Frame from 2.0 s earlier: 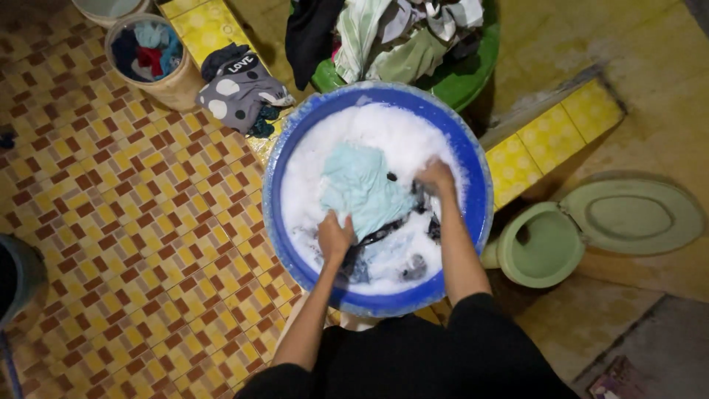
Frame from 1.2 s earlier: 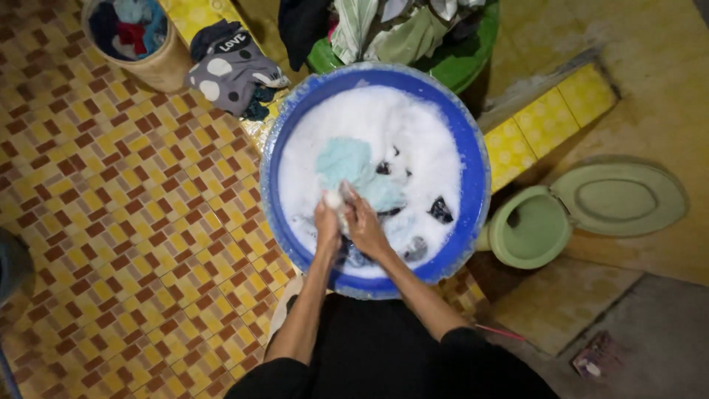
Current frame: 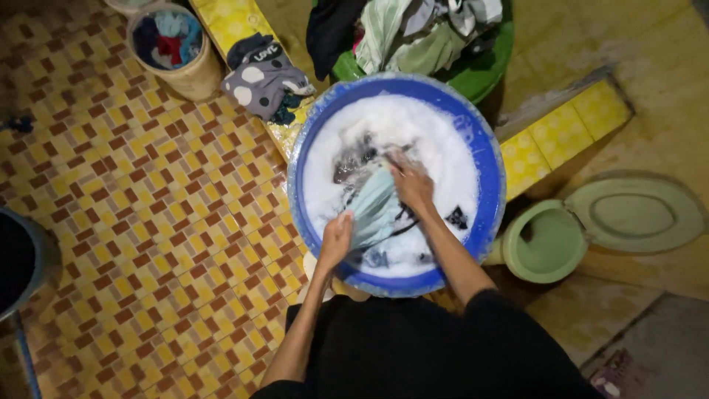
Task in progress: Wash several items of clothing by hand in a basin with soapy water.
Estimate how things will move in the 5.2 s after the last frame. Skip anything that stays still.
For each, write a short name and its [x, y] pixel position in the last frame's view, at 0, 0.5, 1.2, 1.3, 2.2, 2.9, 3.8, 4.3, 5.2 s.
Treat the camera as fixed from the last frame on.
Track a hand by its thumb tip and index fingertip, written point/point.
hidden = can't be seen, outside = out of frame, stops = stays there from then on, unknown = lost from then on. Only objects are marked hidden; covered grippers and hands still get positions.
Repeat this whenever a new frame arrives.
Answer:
light blue cloth: [373, 206] [380, 217] [412, 197] [410, 194] [387, 204] [407, 219] [316, 134] [267, 76] [267, 76]
scrub brush: [392, 162] hidden hidden hidden [438, 190] stops
black garment: [401, 219] [401, 219] [401, 219] [401, 219] [401, 219] [401, 219] [401, 219] [401, 219] [389, 209]
left hand: [349, 215]/[356, 215] [369, 214]/[377, 208] [402, 229]/[393, 182] [400, 217]/[400, 190] [405, 194]/[399, 208] [395, 180]/[408, 194] [311, 133]/[303, 130] [268, 94]/[255, 87] [357, 224]/[357, 199]
right hand: [390, 174]/[395, 156] [397, 219]/[390, 199] [424, 186]/[425, 175] [434, 189]/[433, 180] [374, 229]/[373, 225] [411, 216]/[402, 201] [328, 134]/[336, 130] [306, 70]/[313, 65] [398, 205]/[407, 199]

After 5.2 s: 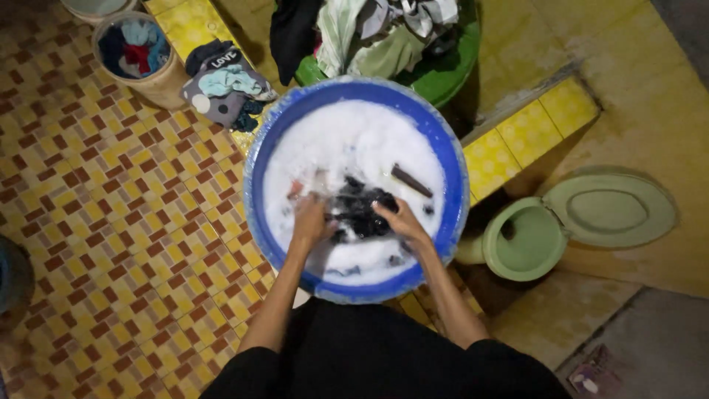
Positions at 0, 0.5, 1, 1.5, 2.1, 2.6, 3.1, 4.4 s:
black garment: [361, 211] [447, 290] [417, 358] [359, 270] [353, 294] [405, 185] [416, 229] [585, 178]
left hand: [335, 227]/[334, 202] [368, 197]/[371, 170] [367, 149]/[361, 131] [319, 222]/[316, 213] [331, 184]/[317, 149] [323, 82]/[284, 30] [359, 171]/[347, 167] [286, 15]/[298, 1]
right hand: [373, 206]/[384, 198] [423, 183]/[434, 161] [450, 148]/[452, 153] [404, 220]/[413, 232] [411, 199]/[426, 180] [566, 100]/[570, 71] [398, 184]/[389, 183] [500, 122]/[487, 113]

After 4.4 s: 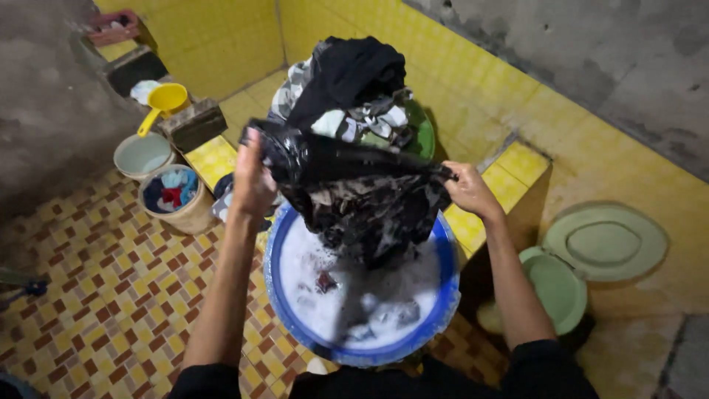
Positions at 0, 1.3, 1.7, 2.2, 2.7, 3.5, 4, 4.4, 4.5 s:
scrub brush: hidden hidden [384, 269] hidden hidden hidden [397, 257] [393, 247] [397, 253]
black garment: [360, 191] [322, 269] [314, 270] [305, 273] [307, 273] [345, 253] [329, 277] stops
left hand: [256, 134]/[268, 124] [283, 296]/[287, 301] [279, 306]/[276, 302] [247, 278]/[241, 272] [231, 260]/[232, 261] [271, 255]/[268, 253] [269, 317]/[268, 332] [284, 307]/[271, 326] [274, 305]/[269, 317]
right hand: [443, 185]/[432, 179] [395, 249]/[396, 237] [382, 252]/[385, 247] [322, 296]/[322, 274] [352, 292]/[360, 282] [337, 291]/[331, 276] [401, 260]/[410, 247] [397, 242]/[401, 233] [399, 239]/[399, 237]

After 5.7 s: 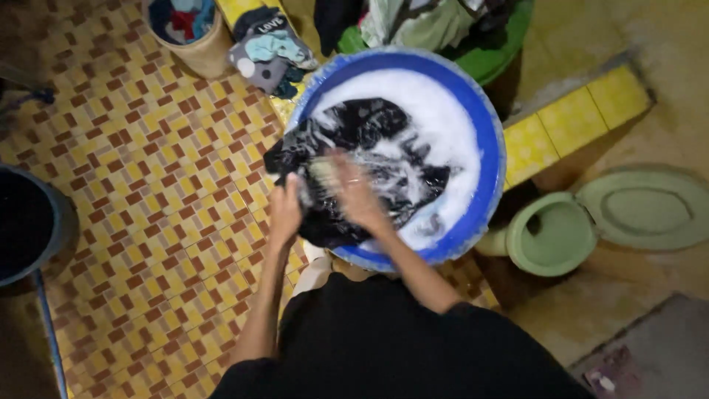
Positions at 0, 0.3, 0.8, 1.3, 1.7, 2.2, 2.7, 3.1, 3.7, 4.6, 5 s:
scrub brush: [325, 174] [399, 167] [392, 160] [456, 173] [434, 158] [364, 171] [374, 162] [399, 153] [476, 139] [457, 150] [415, 159]
black garment: [354, 168] [321, 174] [336, 173] [379, 173] [375, 177] [355, 168] [324, 165] [350, 170] [365, 144] [384, 172] [353, 179]
left hand: [280, 176]/[289, 193] [203, 174]/[220, 180] [285, 204]/[285, 208] [314, 184]/[318, 181] [339, 197]/[343, 202] [280, 139]/[305, 156] [218, 134]/[240, 147] [280, 188]/[302, 198] [293, 145]/[292, 141] [325, 173]/[333, 179] [259, 146]/[269, 148]
right hand: [344, 176]/[339, 155] [400, 172]/[399, 166] [392, 169]/[402, 152] [443, 179]/[467, 175] [437, 158]/[453, 146] [373, 175]/[371, 163] [373, 166]/[374, 163] [391, 167]/[410, 147] [452, 150]/[483, 136] [450, 148]/[441, 142] [399, 162]/[404, 150]

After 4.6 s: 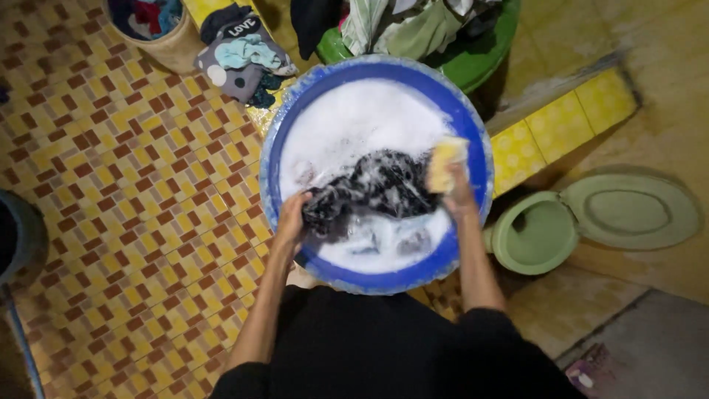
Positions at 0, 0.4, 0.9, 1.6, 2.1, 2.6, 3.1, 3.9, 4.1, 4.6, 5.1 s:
scrub brush: [446, 165] [403, 175] [415, 179] [377, 194] [449, 221] [391, 163] [481, 150] [409, 158] [418, 149] [403, 194] [413, 182]
black garment: [371, 191] [338, 204] [324, 205] [338, 196] [372, 219] [367, 214] [387, 197] [361, 200] [364, 207] [349, 208] [344, 208]
left hand: [310, 193]/[319, 198] [237, 174]/[249, 174] [179, 172]/[193, 174] [306, 194]/[275, 147] [334, 223]/[321, 242] [346, 198]/[330, 210] [349, 175]/[341, 179] [313, 208]/[312, 207] [323, 199]/[328, 205] [271, 164]/[290, 167] [247, 158]/[267, 184]
right hand: [439, 163]/[431, 156] [387, 179]/[392, 166] [410, 187]/[401, 176] [379, 203]/[390, 186] [446, 242]/[459, 216] [391, 173]/[403, 156] [454, 166]/[489, 148] [405, 142]/[413, 134] [416, 148]/[410, 142] [388, 195]/[395, 181] [397, 182]/[413, 163]

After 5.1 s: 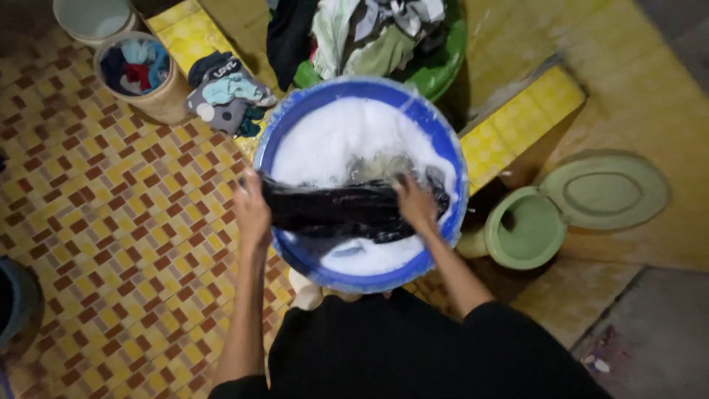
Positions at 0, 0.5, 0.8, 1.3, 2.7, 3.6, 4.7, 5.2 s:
scrub brush: [402, 184] [415, 184] [375, 205] [456, 172] [307, 184] [380, 195] [407, 204] hidden
black garment: [341, 208] [346, 210] [345, 220] [356, 192] [372, 212] [348, 221] [363, 222] [367, 216]
left hand: [249, 169]/[268, 193] [257, 192]/[275, 197] [304, 227]/[328, 234] [272, 180]/[281, 181] [294, 191]/[301, 192] [296, 228]/[304, 232] [319, 221]/[308, 233] [326, 205]/[317, 200]
right hand: [388, 185]/[399, 167] [401, 190]/[419, 180] [378, 221]/[378, 199] [437, 185]/[465, 173] [317, 189]/[315, 174] [372, 208]/[390, 191] [393, 216]/[411, 203] [396, 180]/[400, 176]

